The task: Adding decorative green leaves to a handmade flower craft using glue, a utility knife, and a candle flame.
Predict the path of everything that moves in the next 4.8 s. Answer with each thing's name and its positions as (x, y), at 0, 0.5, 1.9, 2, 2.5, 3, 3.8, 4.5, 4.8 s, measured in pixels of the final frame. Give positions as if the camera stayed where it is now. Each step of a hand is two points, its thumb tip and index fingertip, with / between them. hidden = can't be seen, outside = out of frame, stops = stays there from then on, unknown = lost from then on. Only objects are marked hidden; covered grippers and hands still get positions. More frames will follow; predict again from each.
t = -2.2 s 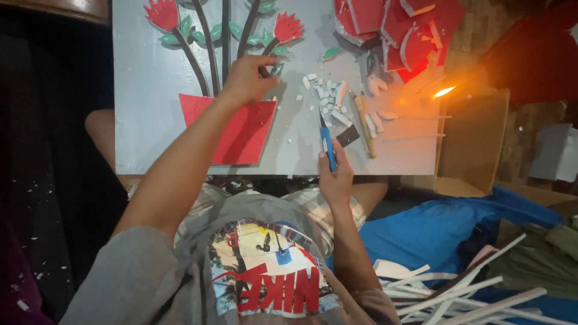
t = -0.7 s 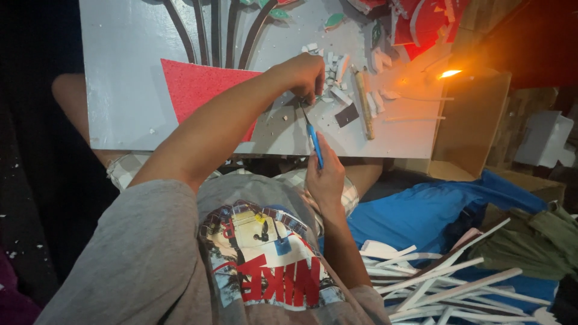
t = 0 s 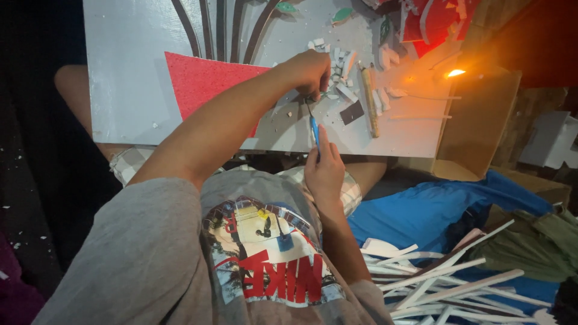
blue utility knife: (314, 129) (315, 138) (316, 133) (316, 134) (314, 131) (313, 128) (327, 122) (359, 127) (359, 127)
green foam leaf: (307, 98) (305, 101) (309, 96) (309, 97) (307, 96) (308, 96) (286, 87) (281, 66) (264, 40)
left hand: (314, 98)/(321, 92) (312, 97)/(331, 89) (312, 95)/(323, 86) (311, 95)/(323, 86) (311, 96)/(323, 84) (310, 96)/(322, 86) (289, 98)/(291, 76) (244, 63)/(240, 49) (234, 53)/(229, 38)
right hand: (314, 151)/(321, 127) (316, 161)/(321, 138) (314, 151)/(322, 130) (314, 151)/(322, 130) (313, 151)/(322, 128) (314, 151)/(321, 128) (318, 135)/(326, 121) (282, 73)/(281, 54) (268, 51)/(265, 33)

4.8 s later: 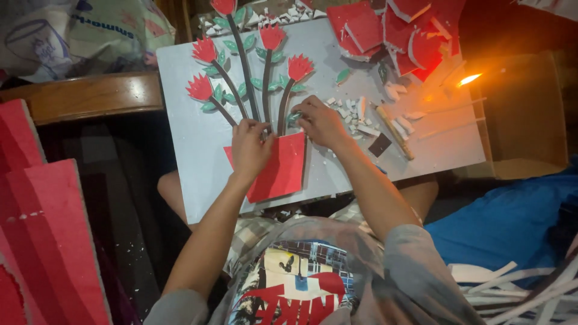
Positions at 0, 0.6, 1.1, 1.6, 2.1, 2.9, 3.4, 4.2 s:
left hand: (274, 135)/(269, 126) (283, 128)/(276, 121) (284, 129)/(276, 121) (280, 125)/(273, 116) (255, 145)/(253, 139) (291, 188)/(290, 181) (353, 197)/(360, 171) (360, 187)/(361, 167)
right hand: (300, 123)/(294, 112) (297, 122)/(293, 110) (298, 123)/(293, 111) (304, 123)/(299, 112) (299, 123)/(293, 112) (430, 154)/(432, 149) (428, 135)/(433, 124) (415, 102)/(413, 85)

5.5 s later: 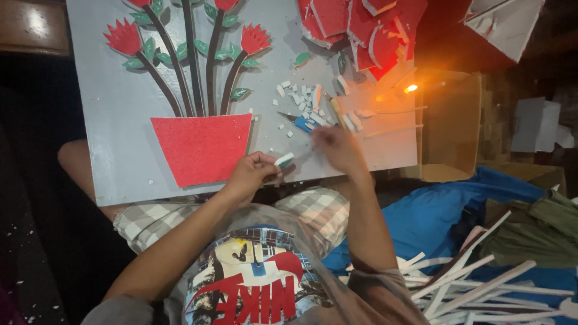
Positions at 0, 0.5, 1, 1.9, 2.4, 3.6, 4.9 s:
blue utility knife: (302, 124) (302, 124) (302, 124) (302, 124) (300, 123) (285, 161) (280, 153)
green foam leaf: (284, 161) (281, 155) (271, 143) (270, 147) (280, 137) stops
tan glue stick: (338, 112) (336, 101) (303, 165) (284, 140) (314, 124) stops
left hand: (277, 169)/(277, 163) (284, 168)/(281, 136) (265, 145)/(269, 129) (264, 146)/(269, 133) (278, 144)/(278, 138) stops
right hand: (317, 138)/(313, 136) (338, 110)/(340, 105) (316, 156)/(313, 141) (304, 143)/(304, 130) (309, 134)/(318, 118) (291, 175)/(293, 151) (296, 173)/(291, 150)

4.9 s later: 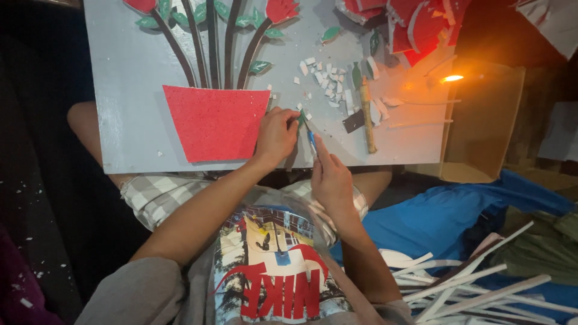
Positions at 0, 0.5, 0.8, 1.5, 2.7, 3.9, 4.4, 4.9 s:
blue utility knife: (311, 139) (308, 137) (306, 139) (316, 143) (309, 144) (334, 153) (324, 147) (323, 144)
green foam leaf: (301, 117) (301, 117) (302, 118) (301, 108) (296, 117) (303, 123) (304, 125) (305, 129)
left hand: (297, 125)/(300, 117) (297, 122)/(300, 117) (297, 121)/(298, 117) (295, 112)/(296, 108) (298, 124)/(297, 114) (302, 125)/(302, 110) (296, 125)/(300, 116) (298, 129)/(302, 119)
right hand: (316, 160)/(314, 136) (308, 160)/(311, 132) (304, 161)/(312, 137) (315, 162)/(321, 137) (310, 163)/(313, 139) (329, 163)/(336, 141) (324, 157)/(322, 140) (322, 150)/(320, 135)

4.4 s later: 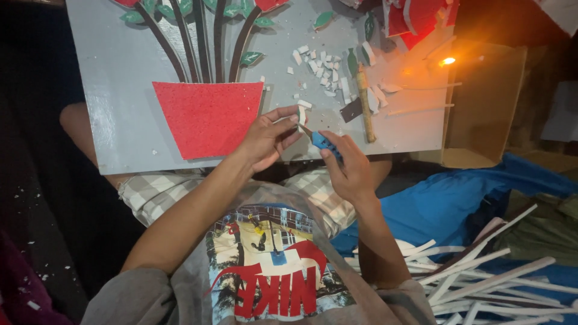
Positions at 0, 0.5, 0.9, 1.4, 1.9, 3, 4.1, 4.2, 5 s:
blue utility knife: (322, 141) (317, 136) (318, 133) (338, 131) (311, 115) (326, 110) (304, 138) stops
right hand: (322, 150)/(320, 133) (320, 144)/(318, 128) (321, 144)/(318, 127) (340, 142)/(339, 126) (309, 124)/(318, 109) (328, 127)/(337, 116) (309, 156)/(306, 139) stops

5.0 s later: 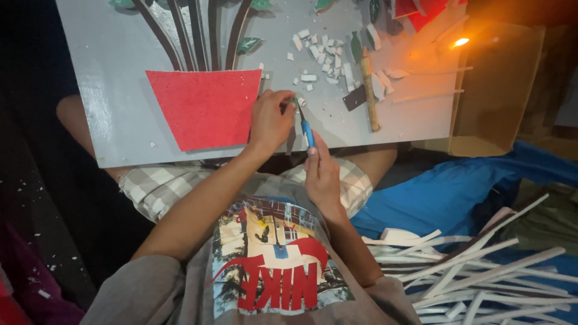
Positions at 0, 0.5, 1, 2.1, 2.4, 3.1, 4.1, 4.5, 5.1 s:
blue utility knife: (307, 131) (302, 131) (300, 129) (327, 95) (327, 95) (327, 95) (339, 99) (321, 132) (313, 132)
green foam leaf: (294, 103) (292, 105) (291, 102) (302, 103) (301, 102) (224, 28) (297, 97) (300, 99) hidden
tan glue stick: (370, 93) (370, 93) (370, 93) (370, 93) (369, 61) (374, 81) (370, 99) stops
left hand: (293, 107)/(294, 98) (293, 108)/(294, 100) (293, 108)/(294, 98) (300, 103)/(299, 89) (300, 112)/(295, 90) (221, 36)/(222, 21) (295, 98)/(297, 89) (295, 99)/(296, 95) (291, 99)/(295, 97)
right hand: (314, 150)/(311, 130) (311, 150)/(308, 131) (311, 147)/(309, 129) (331, 98)/(341, 81) (365, 89)/(369, 76) (368, 96)/(377, 79) (330, 112)/(340, 95) (319, 153)/(324, 131) (309, 154)/(318, 128)

